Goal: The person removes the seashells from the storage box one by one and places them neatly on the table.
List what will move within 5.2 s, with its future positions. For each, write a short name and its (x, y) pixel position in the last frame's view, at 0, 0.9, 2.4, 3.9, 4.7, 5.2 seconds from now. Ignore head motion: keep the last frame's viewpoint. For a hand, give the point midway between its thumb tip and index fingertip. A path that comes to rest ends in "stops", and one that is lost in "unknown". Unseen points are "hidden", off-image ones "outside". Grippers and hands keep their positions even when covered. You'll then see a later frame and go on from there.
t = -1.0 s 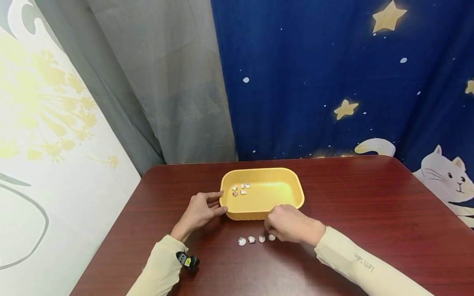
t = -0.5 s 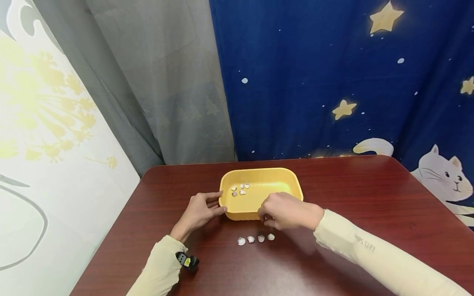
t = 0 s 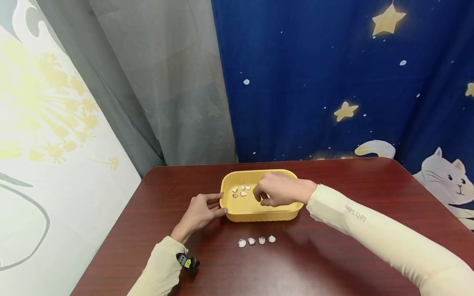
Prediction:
small white seashell: (247, 187) (247, 187) hidden (265, 206) (276, 228) (282, 237)
right hand: (259, 204) (244, 184) (245, 187) (261, 206) (273, 227) (280, 236)

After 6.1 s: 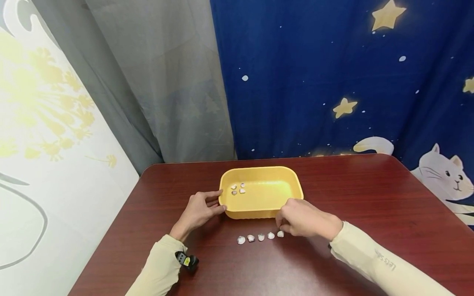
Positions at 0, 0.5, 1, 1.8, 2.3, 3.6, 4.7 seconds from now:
larger white seashell: (242, 191) (242, 191) (242, 191) (242, 191) (240, 192) (250, 187) (246, 245)
right hand: (279, 229) (267, 211) (246, 193) (237, 190) (238, 191) (246, 187) (243, 240)

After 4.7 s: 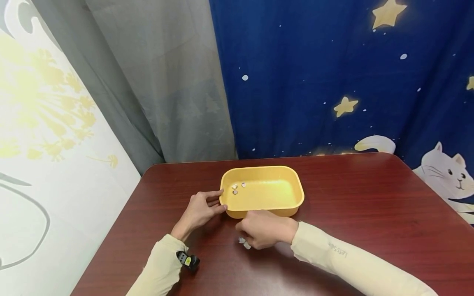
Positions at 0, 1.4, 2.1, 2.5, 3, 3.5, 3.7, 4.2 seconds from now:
right hand: (243, 240) (236, 236) (240, 202) (239, 187) (235, 185) (231, 192) stops

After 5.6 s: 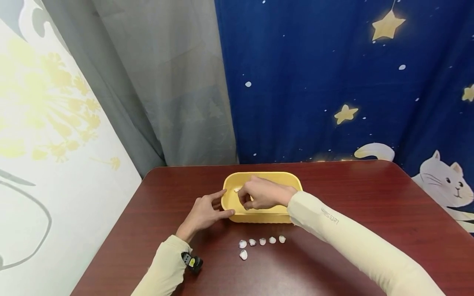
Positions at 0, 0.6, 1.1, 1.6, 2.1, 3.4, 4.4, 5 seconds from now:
purplish gray seashell: (247, 206) (254, 230) (255, 247) (254, 252) stops
right hand: (242, 209) (247, 231) (250, 247) (249, 252) (251, 253) (239, 195) (232, 187) (234, 189)

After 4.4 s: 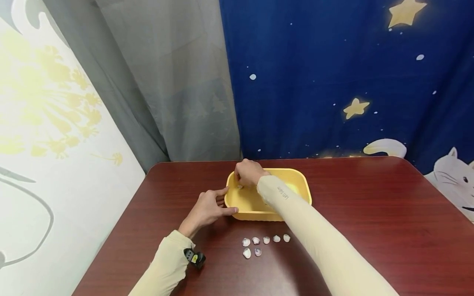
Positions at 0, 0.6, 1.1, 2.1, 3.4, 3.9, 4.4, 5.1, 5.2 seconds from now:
cream seashell: (240, 187) hidden hidden (252, 194) (269, 247) (268, 251) stops
right hand: (236, 185) (238, 187) (238, 188) (250, 196) (270, 249) (270, 253) (268, 239) (254, 192) (251, 189)

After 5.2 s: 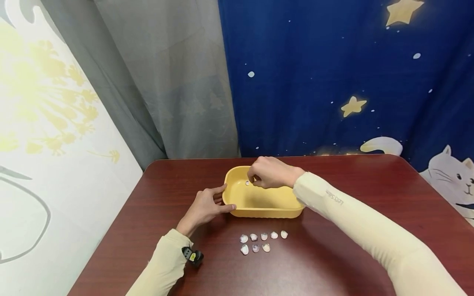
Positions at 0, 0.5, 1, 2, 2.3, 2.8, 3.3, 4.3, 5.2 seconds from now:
white seashell with dark mark: (247, 183) (247, 183) hidden hidden hidden hidden hidden (252, 195) hidden
right hand: (250, 186) (245, 184) (242, 181) (239, 175) (238, 177) (239, 180) (238, 180) (249, 195) unknown

